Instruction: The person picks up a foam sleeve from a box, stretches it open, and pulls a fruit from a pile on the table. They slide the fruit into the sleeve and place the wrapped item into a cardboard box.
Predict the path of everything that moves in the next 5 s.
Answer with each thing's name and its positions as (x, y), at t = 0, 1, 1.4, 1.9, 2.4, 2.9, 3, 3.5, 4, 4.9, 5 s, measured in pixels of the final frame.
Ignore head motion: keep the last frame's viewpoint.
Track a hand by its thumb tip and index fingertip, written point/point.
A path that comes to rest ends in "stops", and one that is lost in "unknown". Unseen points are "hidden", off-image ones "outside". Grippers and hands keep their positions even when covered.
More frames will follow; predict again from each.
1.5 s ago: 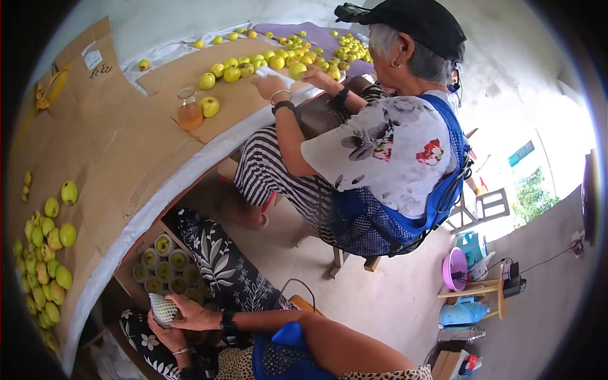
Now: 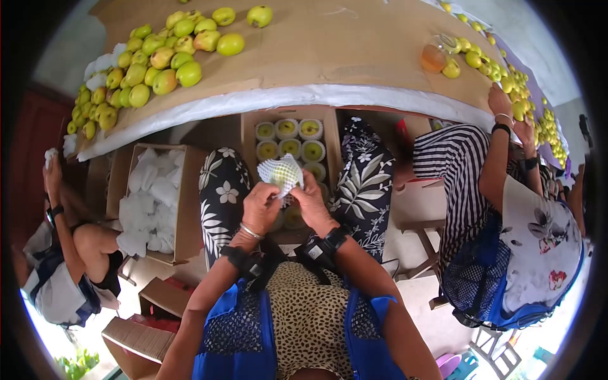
white foam net sleeve: (281, 176) (287, 184) (281, 197) (265, 186) (279, 186) (271, 185) (269, 185) (253, 198) (259, 181) stops
yellow-green apple: (281, 175) (278, 181) (276, 197) (266, 185) (276, 186) (272, 184) (271, 183) (267, 180) (262, 177) (258, 177) (258, 180)
left hand: (276, 198)/(276, 190) (260, 172)/(252, 155) (263, 176)/(276, 176) (244, 165)/(268, 164) (263, 168)/(278, 166) (255, 170)/(274, 166) (253, 171)/(272, 169) (248, 171)/(263, 164) (256, 176)/(265, 164) (237, 166)/(259, 159) (233, 167)/(253, 159)
right hand: (288, 187)/(293, 169) (293, 183)/(286, 174) (278, 199)/(283, 182) (287, 271)/(274, 253) (209, 374)/(194, 369) outside outside (161, 213)/(161, 196) (274, 200)/(277, 186) (275, 176)/(285, 156) (273, 176)/(279, 167)

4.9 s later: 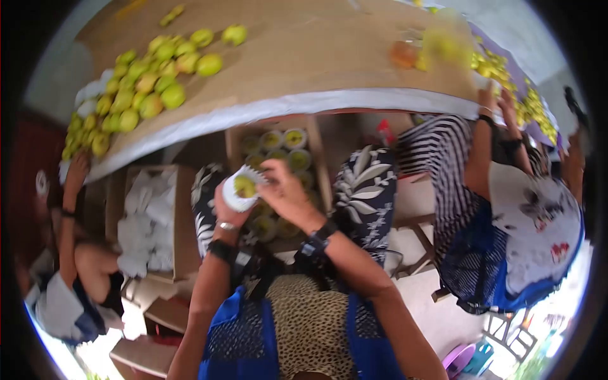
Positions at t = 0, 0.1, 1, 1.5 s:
white foam net sleeve: (243, 190) (242, 192) (251, 190) (257, 193)
yellow-green apple: (244, 188) (245, 191) (249, 190) (256, 195)
left hand: (225, 180)/(245, 172) (221, 181)/(240, 172) (228, 177)/(247, 170) (255, 186)/(255, 180)
right hand: (259, 185)/(267, 166) (257, 185)/(263, 176) (264, 183)/(269, 177) (261, 200)/(261, 176)

